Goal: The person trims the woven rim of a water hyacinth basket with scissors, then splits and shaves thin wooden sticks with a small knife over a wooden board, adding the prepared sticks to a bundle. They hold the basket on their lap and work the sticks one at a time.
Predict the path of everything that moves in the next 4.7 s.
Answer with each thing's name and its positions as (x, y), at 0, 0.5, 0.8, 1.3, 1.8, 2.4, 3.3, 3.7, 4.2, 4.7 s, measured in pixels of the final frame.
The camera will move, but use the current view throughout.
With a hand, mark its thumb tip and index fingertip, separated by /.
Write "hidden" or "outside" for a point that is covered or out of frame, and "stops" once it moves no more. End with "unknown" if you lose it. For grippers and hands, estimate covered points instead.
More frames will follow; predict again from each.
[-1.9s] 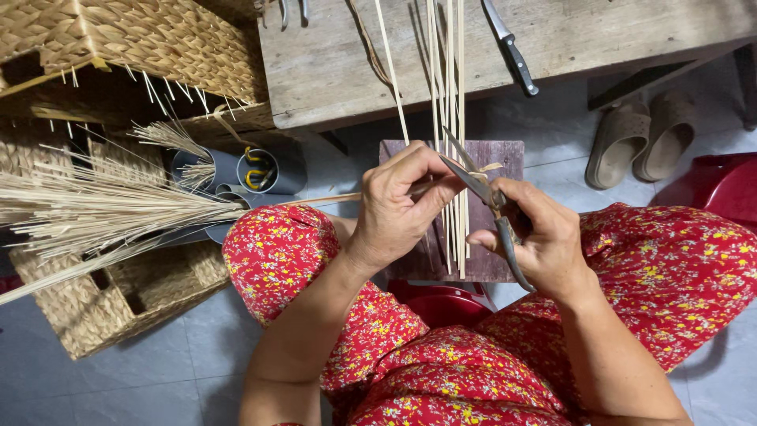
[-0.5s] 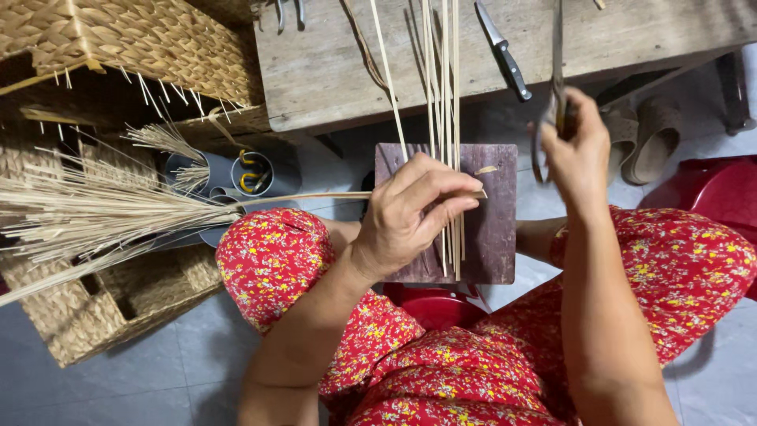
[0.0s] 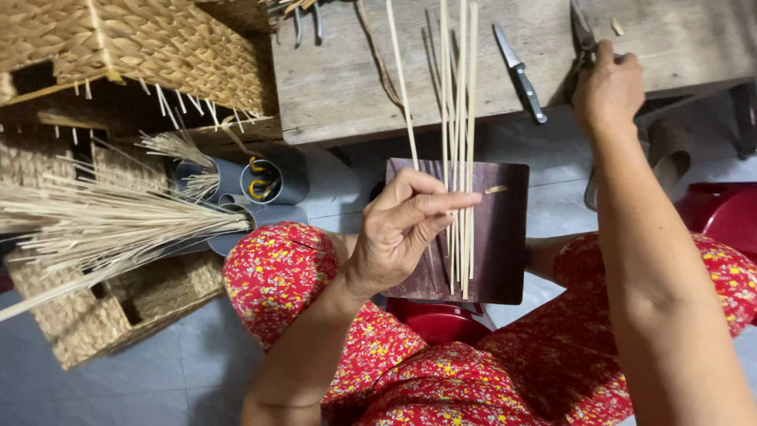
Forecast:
metal scissors: (585, 50) (612, 116) stops
small black-handled knife: (518, 71) (513, 74) (534, 96) (558, 296) (547, 314) (546, 317) (546, 311) (543, 308) (541, 305) (539, 302)
thin wooden strip: (366, 230) (355, 236) (348, 239) (398, 232) (413, 234) (410, 235) (408, 239) (405, 239) (404, 240) (400, 243)
left hand: (453, 220)/(466, 200) (451, 221)/(461, 204) (462, 239)/(469, 225) (497, 268)/(498, 256) (513, 272)/(511, 260) (513, 278)/(509, 266) (515, 272)/(507, 263) (514, 270)/(507, 261) (513, 267)/(505, 261) (513, 264)/(505, 257)
right hand: (588, 74)/(603, 46) (520, 103)/(521, 73) (535, 119)/(530, 96) (569, 301)/(526, 263) (566, 319)/(527, 263) (569, 320)/(518, 269) (566, 313)/(513, 272) (563, 311)/(515, 270) (556, 313)/(521, 265) (554, 308)/(519, 263)

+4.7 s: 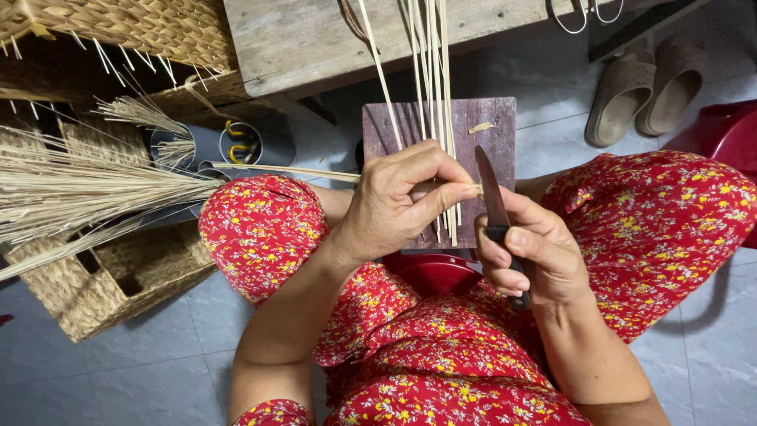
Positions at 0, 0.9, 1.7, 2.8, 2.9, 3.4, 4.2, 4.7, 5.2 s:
small black-handled knife: (498, 226) (494, 220) (490, 209) (500, 262) (501, 264) (502, 271) (500, 270) (500, 268) (497, 265)
thin wooden strip: (347, 176) (345, 181) (355, 187) (376, 169) (375, 169) (378, 170) (375, 171) (372, 172) (366, 185)
left hand: (470, 188)/(461, 182) (469, 187)/(463, 183) (478, 194)/(474, 191) (467, 239)/(469, 225) (467, 238)/(469, 225) (467, 243)/(472, 232) (467, 242)/(473, 231) (467, 240)/(474, 228) (466, 233)/(469, 226)
right hand: (521, 235)/(486, 192) (517, 228)/(488, 187) (511, 217)/(498, 192) (525, 272)/(485, 222) (526, 276)/(486, 225) (530, 281)/(478, 233) (529, 280)/(483, 234) (527, 279)/(488, 233) (521, 275)/(492, 234)

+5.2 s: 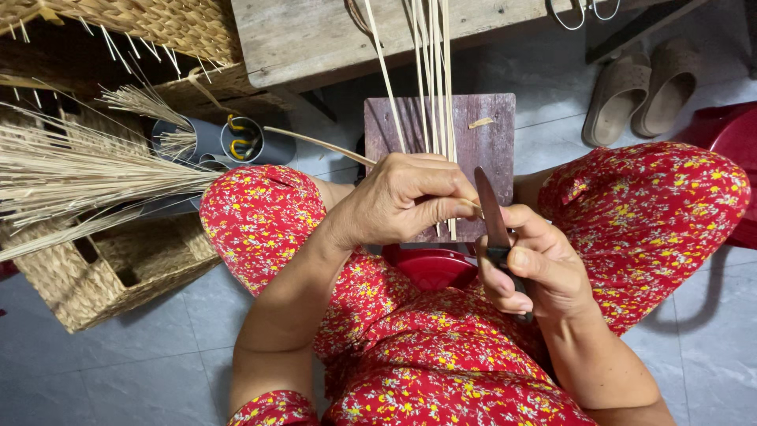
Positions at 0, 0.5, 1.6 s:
small black-handled knife: (498, 244) (486, 233) (503, 231)
left hand: (468, 211)/(471, 204) (467, 208)/(468, 202) (479, 199)/(476, 192)
right hand: (521, 253)/(493, 215) (510, 238)/(491, 205) (525, 242)/(493, 196)

